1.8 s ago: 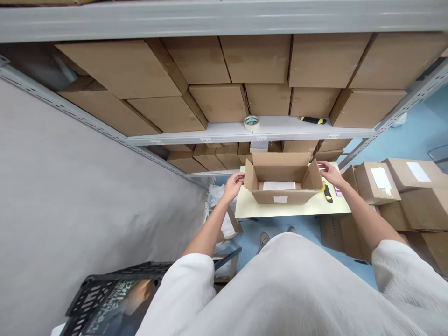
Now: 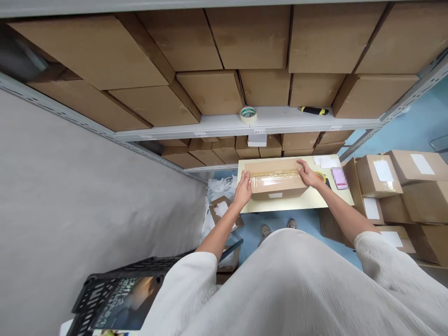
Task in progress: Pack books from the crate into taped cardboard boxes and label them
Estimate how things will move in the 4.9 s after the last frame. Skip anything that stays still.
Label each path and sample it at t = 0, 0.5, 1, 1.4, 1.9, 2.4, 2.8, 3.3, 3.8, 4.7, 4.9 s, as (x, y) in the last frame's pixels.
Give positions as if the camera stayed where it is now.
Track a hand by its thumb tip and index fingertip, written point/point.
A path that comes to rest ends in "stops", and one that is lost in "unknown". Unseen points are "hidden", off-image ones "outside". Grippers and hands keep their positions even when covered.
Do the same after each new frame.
orange and blue tape dispenser: (318, 177) (318, 177) (314, 175) (314, 174) (312, 151) (280, 165) (283, 165) (286, 166) (283, 169) (272, 173) (272, 172)
left hand: (252, 180)/(250, 170) (268, 185)/(268, 173) (268, 185)/(267, 174) (267, 184)/(267, 174) (267, 183)/(268, 173) (268, 183)/(268, 173) (267, 184)/(268, 173) (267, 163)/(271, 171) (269, 166)/(266, 172) (232, 175)/(229, 181) (232, 176)/(229, 182)
right hand: (298, 169)/(297, 162) (304, 166)/(303, 160) (308, 181)/(312, 181) (313, 179)/(314, 179) (321, 155)/(315, 153) (288, 162)/(289, 161) (295, 173)/(292, 163) (299, 173)/(296, 164) (296, 176)/(294, 167) (289, 176)/(288, 167) (290, 175)/(289, 166)

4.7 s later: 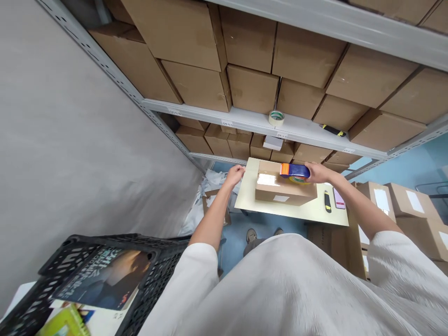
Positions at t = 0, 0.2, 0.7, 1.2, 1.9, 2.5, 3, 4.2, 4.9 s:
orange and blue tape dispenser: (295, 173) (297, 172) (299, 171) (299, 172) (295, 173) (323, 181) (330, 185) (324, 194) (313, 195)
left hand: (248, 168)/(244, 173) (247, 169)/(244, 174) (255, 172)/(251, 177) (254, 174)/(254, 174) (269, 183)/(267, 163) stops
right hand: (303, 182)/(303, 173) (303, 181)/(305, 173) (300, 181)/(304, 172) (302, 181)/(304, 172) (300, 181)/(302, 173) (334, 187)/(334, 181) (340, 190)/(342, 184) (322, 190)/(328, 192) (314, 199)/(315, 198)

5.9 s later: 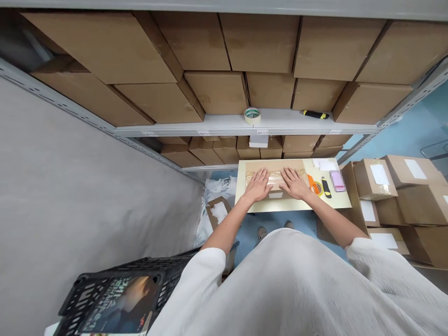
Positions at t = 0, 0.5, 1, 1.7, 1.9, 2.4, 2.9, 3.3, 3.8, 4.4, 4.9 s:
white shipping label: (326, 166) (326, 166) (326, 166) (319, 162) (318, 163) (322, 161) (327, 157) (324, 157) (324, 153) (325, 155) (325, 151)
left hand: (271, 185)/(270, 171) (273, 185)/(272, 172) (326, 170)/(328, 163) (327, 170)/(328, 165) (326, 171)/(327, 168) (324, 164)/(325, 163) (326, 159)/(328, 160) (319, 157)/(321, 157) (320, 147)/(322, 148) stops
right hand: (279, 185)/(279, 171) (299, 180)/(297, 171) (331, 170)/(329, 167) (318, 167)/(322, 166) (319, 167)/(322, 166) (328, 160)/(327, 161) (331, 157)/(330, 158) (333, 156)/(332, 157) (336, 157)/(334, 158) (336, 162)/(333, 161) (327, 160)/(326, 156)

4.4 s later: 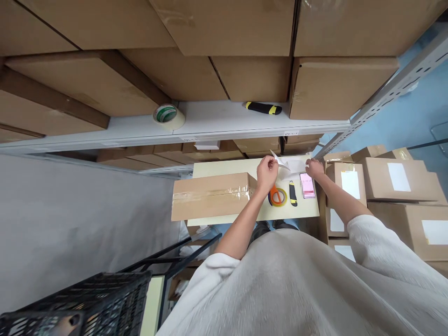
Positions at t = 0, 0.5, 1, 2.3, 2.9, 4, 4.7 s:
long brown cardboard box: (213, 196) (213, 196) (213, 196) (213, 196) (218, 202) (221, 211) (249, 245)
white shipping label: (289, 163) (281, 164) (250, 171) (210, 202) (209, 202) (373, 240) (373, 240)
left hand: (274, 161)/(276, 164) (270, 162)/(272, 165) (234, 171)/(228, 163) (193, 209)/(195, 199) (201, 214)/(211, 198) (192, 223)/(183, 203) (219, 261)/(211, 237)
right hand: (307, 167)/(306, 164) (287, 173)/(288, 166) (262, 173)/(266, 171) (224, 200)/(226, 185) (204, 215)/(210, 194) (244, 217)/(254, 199) (283, 257)/(287, 238)

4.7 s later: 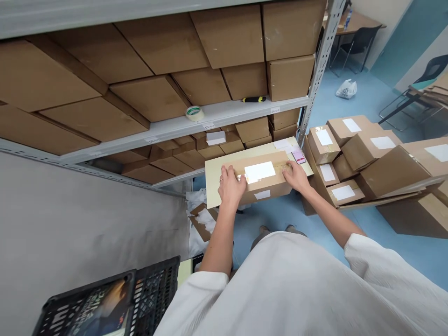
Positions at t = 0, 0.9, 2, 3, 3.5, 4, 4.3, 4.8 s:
long brown cardboard box: (260, 178) (291, 183) (354, 176) (347, 172) (346, 172) (347, 170) (355, 170) (355, 170)
left hand: (242, 175)/(233, 165) (271, 174)/(270, 162) (345, 155)/(351, 150) (341, 149)/(350, 145) (345, 150)/(348, 149) (336, 152)/(340, 152) (317, 155)/(321, 154) (283, 170)/(285, 164)
right hand: (284, 170)/(284, 162) (321, 182)/(325, 178) (394, 192)/(393, 191) (370, 189)/(377, 189) (374, 183)/(378, 183) (363, 170)/(364, 167) (338, 160)/(335, 156) (303, 169)/(299, 166)

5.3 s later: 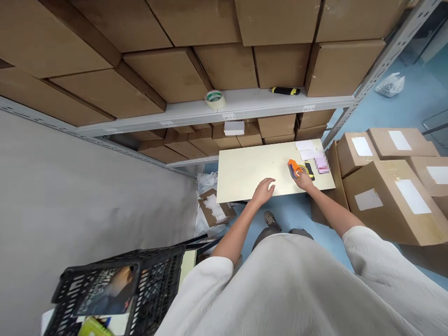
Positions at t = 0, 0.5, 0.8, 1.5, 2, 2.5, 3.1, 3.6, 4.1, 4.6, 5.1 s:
orange and blue tape dispenser: (296, 169) (287, 166) (272, 140) (241, 94) stops
black and yellow utility knife: (309, 171) (309, 171) (309, 171) (309, 171) (309, 171) (306, 167) (297, 137) (277, 94) (284, 95) stops
left hand: (273, 185)/(277, 181) (257, 178)/(261, 175) (258, 174)/(263, 171) (246, 173)/(249, 168) (258, 170)/(262, 166) (267, 177)/(270, 174) (270, 172)/(273, 169) (256, 176)/(260, 172) (254, 175)/(257, 171) (248, 182)/(250, 174) (233, 218)/(229, 209)
right hand: (296, 179)/(295, 176) (288, 173)/(290, 173) (278, 152)/(279, 148) (245, 100)/(248, 94) (287, 132)/(287, 129) (306, 170)/(308, 169) (300, 145)/(300, 142) (282, 99)/(282, 96) (284, 116)/(281, 116) (278, 165)/(275, 166) (254, 184)/(253, 186)

